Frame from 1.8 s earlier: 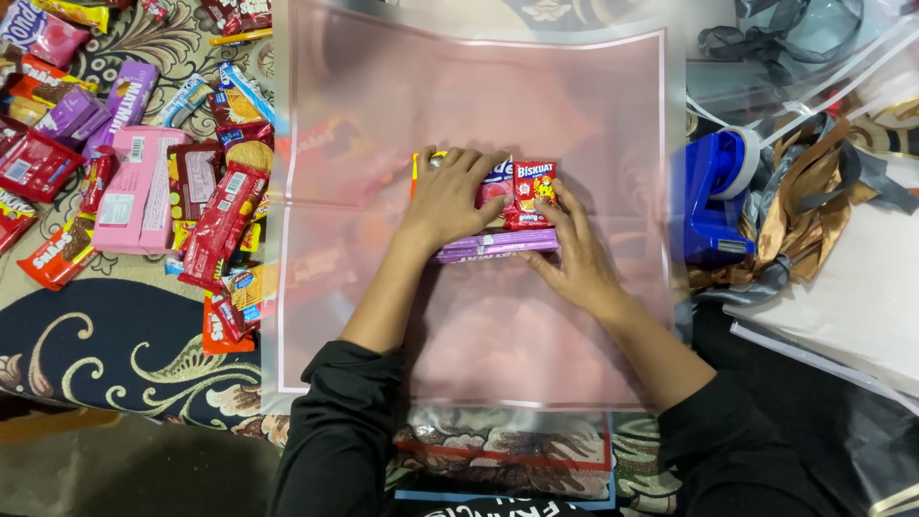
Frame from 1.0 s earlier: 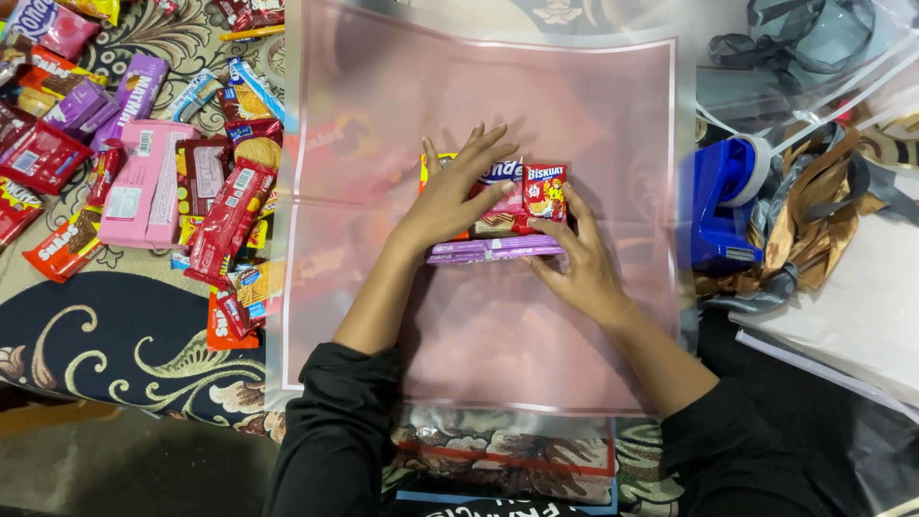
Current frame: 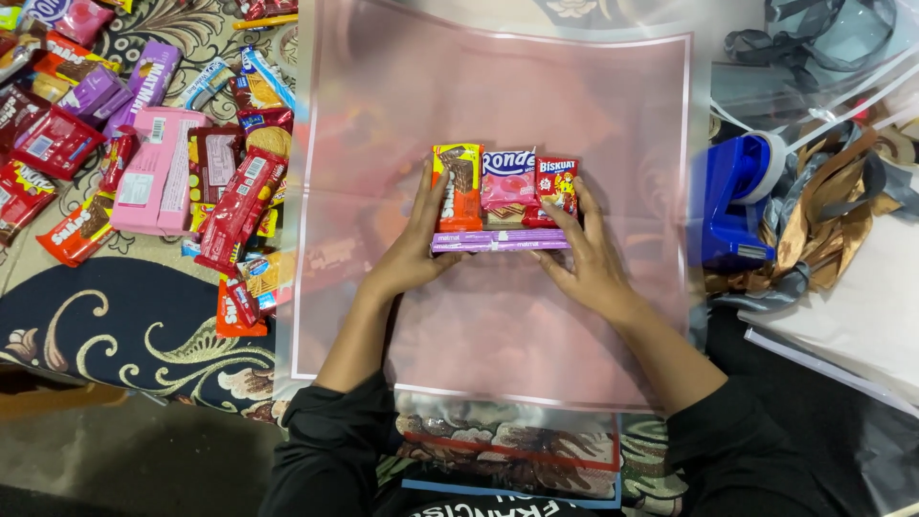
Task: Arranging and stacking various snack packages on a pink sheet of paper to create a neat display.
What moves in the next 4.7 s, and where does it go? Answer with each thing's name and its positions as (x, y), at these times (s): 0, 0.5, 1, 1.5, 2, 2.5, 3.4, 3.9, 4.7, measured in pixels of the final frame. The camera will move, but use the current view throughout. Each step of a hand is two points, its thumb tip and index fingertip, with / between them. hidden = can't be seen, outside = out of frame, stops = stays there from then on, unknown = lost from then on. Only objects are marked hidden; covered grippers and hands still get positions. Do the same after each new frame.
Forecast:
left hand: (465, 257)/(449, 170) (467, 258)/(454, 172) (470, 262)/(453, 176) (467, 258)/(452, 176) (468, 258)/(451, 178) (469, 257)/(452, 175) (468, 257)/(460, 184) (470, 269)/(460, 187) (425, 214)/(441, 171)
right hand: (537, 252)/(542, 204) (539, 255)/(559, 219) (540, 254)/(560, 235) (543, 257)/(566, 214) (561, 244)/(566, 201) (576, 232)/(574, 202) (552, 245)/(560, 221) (545, 258)/(555, 235) (529, 273)/(537, 258)

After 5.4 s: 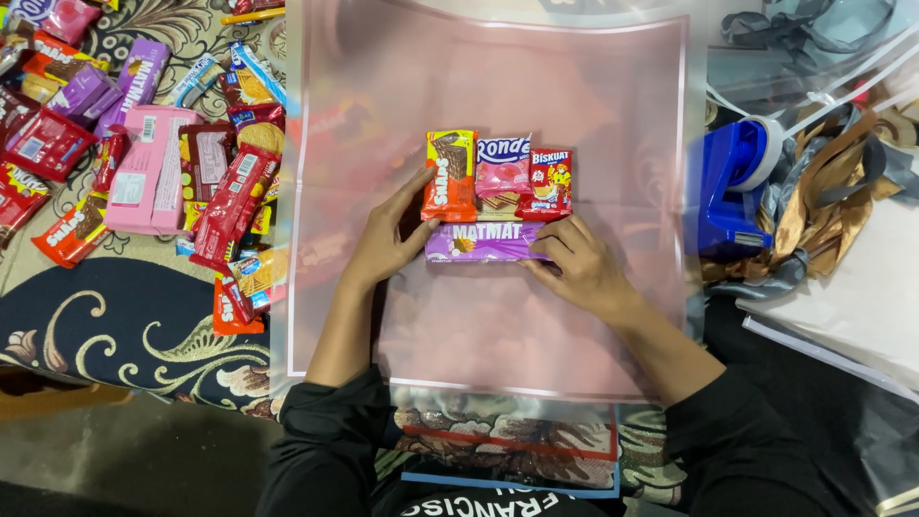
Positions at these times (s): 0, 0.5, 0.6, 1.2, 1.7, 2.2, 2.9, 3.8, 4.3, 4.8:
left hand: (437, 224)/(434, 171) (460, 277)/(449, 172) (459, 281)/(449, 176) (455, 263)/(451, 171) (452, 262)/(450, 172) (453, 271)/(447, 174) (462, 264)/(443, 172) (492, 255)/(492, 240) stops
right hand: (527, 254)/(538, 250) (523, 253)/(535, 249) (525, 258)/(538, 247) (577, 213)/(568, 193) (572, 218)/(573, 188) (555, 222)/(572, 187) (550, 224)/(574, 186) (529, 144)/(529, 138) (537, 151)/(532, 146) (487, 144)/(492, 138)

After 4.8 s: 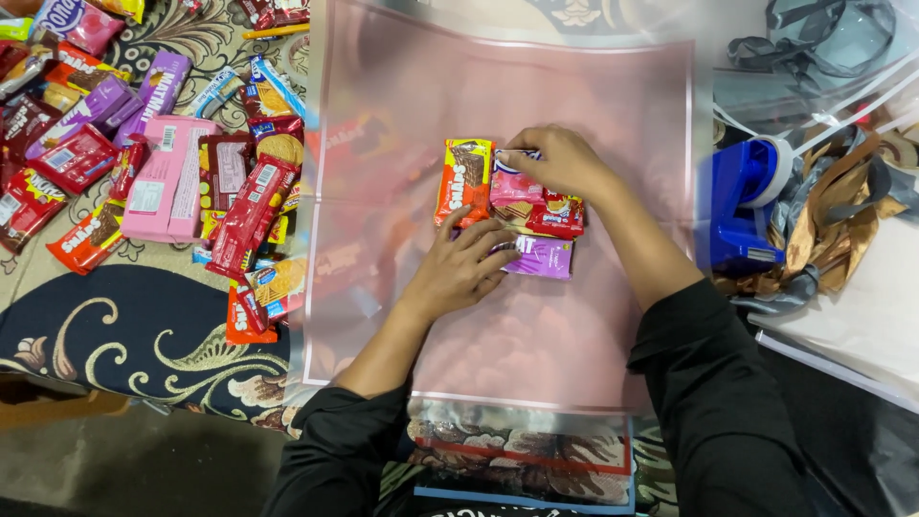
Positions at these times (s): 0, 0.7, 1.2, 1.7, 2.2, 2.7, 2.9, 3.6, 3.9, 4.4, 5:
left hand: (508, 268)/(514, 254) (453, 210)/(435, 166) (456, 216)/(448, 174) (451, 202)/(440, 161) (479, 166)/(457, 128) (473, 164)/(452, 128) (433, 175)/(428, 164) (458, 203)/(448, 183) (458, 204)/(449, 183) (458, 208)/(449, 183) (468, 209)/(441, 169)
right hand: (505, 160)/(509, 153) (519, 204)/(525, 151) (522, 207)/(527, 155) (515, 221)/(523, 152) (559, 187)/(575, 159) (558, 189)/(577, 156) (585, 193)/(601, 170) (588, 208)/(594, 178) (590, 211)/(593, 182) (574, 219)/(591, 186) (567, 218)/(590, 186)

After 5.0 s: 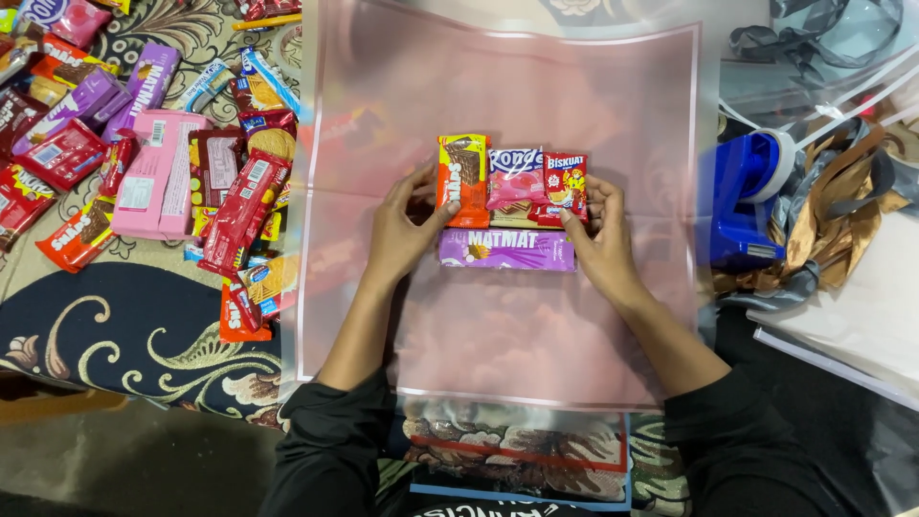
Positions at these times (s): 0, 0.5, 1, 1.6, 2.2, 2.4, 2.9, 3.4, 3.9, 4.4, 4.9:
red Biskuat packet: (564, 190) (565, 189) (565, 189) (565, 189) (565, 189) (565, 189) (565, 189) (565, 189) (564, 190) (567, 175) (567, 171)
purple Matmat wafer pack: (507, 248) (507, 250) (505, 250) (503, 250) (503, 250) (504, 250) (504, 250) (501, 265) stops
left hand: (462, 205)/(435, 164) (419, 193)/(431, 172) (429, 201)/(434, 187) (432, 199)/(441, 187) (432, 198)/(436, 186) (434, 197)/(437, 185) (431, 196)/(436, 185) (434, 193)/(435, 181) (433, 191)/(439, 171) (434, 185)/(440, 163) (428, 188)/(429, 159)
right hand: (564, 214)/(587, 181) (535, 248)/(559, 218) (513, 267)/(520, 245) (537, 257)/(544, 240) (517, 267)/(531, 256) (516, 268)/(531, 251) (517, 268)/(531, 253) (511, 285)/(522, 256) (593, 194)/(591, 177) (581, 194)/(593, 166) (579, 193)/(595, 165)

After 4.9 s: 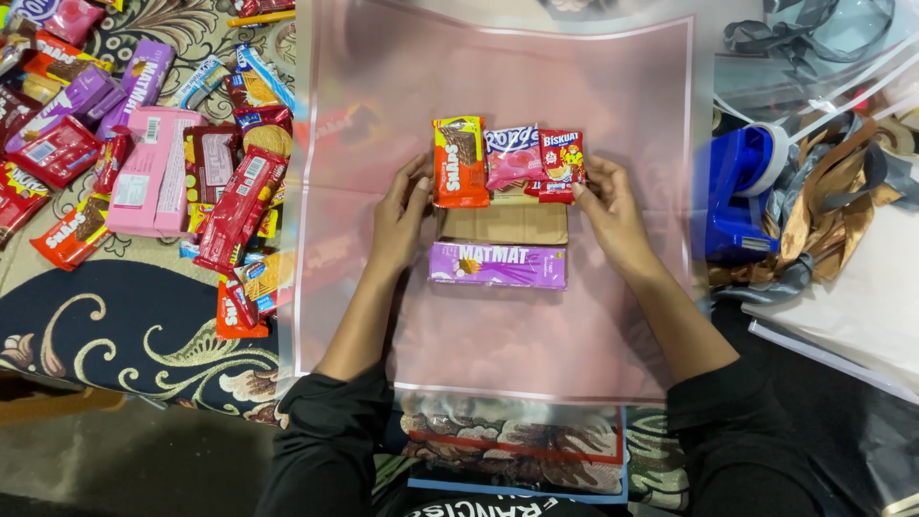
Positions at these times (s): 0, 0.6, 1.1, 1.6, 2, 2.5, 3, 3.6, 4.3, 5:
red Biskuat packet: (561, 165) (561, 165) (561, 165) (561, 165) (561, 165) (558, 165) (557, 167) (560, 177) (562, 186) (564, 185)
purple Matmat wafer pack: (497, 264) (502, 242) (503, 227) (498, 226) (499, 226) (502, 223) (503, 225) (503, 235) (503, 245) (502, 245)
left hand: (422, 182)/(423, 154) (405, 183)/(416, 168) (413, 186)/(423, 173) (422, 190)/(430, 173) (433, 189)/(423, 159) (468, 245)/(439, 157) (470, 243)/(439, 154) (467, 254)/(441, 155) (470, 260)/(438, 153) (453, 224)/(425, 158)
right hand: (573, 187)/(589, 159) (527, 263)/(530, 236) (526, 240)/(527, 226) (515, 239)/(525, 234) (584, 188)/(594, 171) (566, 190)/(581, 161) (565, 191)/(580, 161) (574, 194)/(585, 175) (576, 192)/(584, 177) (582, 189)/(599, 169)

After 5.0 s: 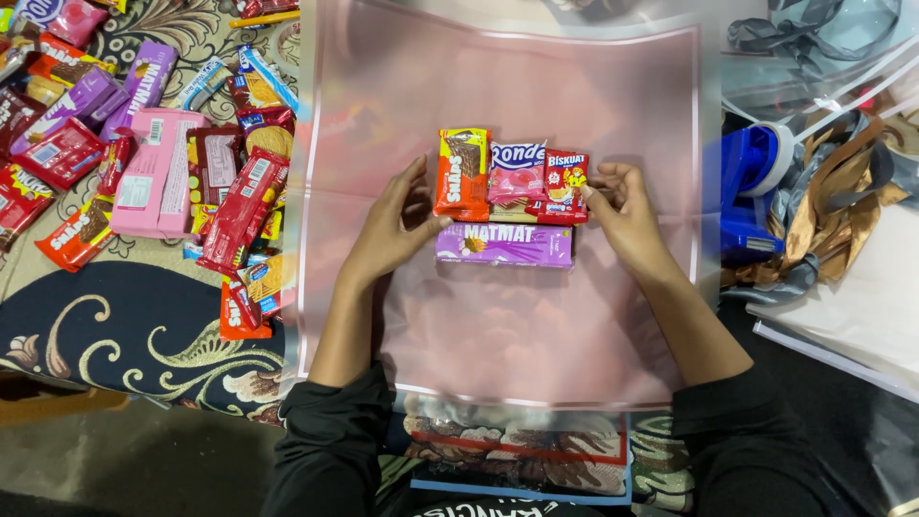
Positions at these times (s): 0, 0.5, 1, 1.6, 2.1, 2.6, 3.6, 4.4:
left hand: (455, 224)/(427, 159) (457, 219)/(451, 169) (488, 186)/(480, 137) (502, 144)/(489, 139) (512, 163)/(514, 146) (503, 155)/(510, 148) stops
right hand: (585, 190)/(602, 169) (563, 206)/(578, 174) (547, 225)/(570, 171) (546, 219)/(578, 177) (550, 208)/(582, 180) (552, 218)/(577, 181) (554, 208)/(575, 177) (565, 213)/(577, 184)

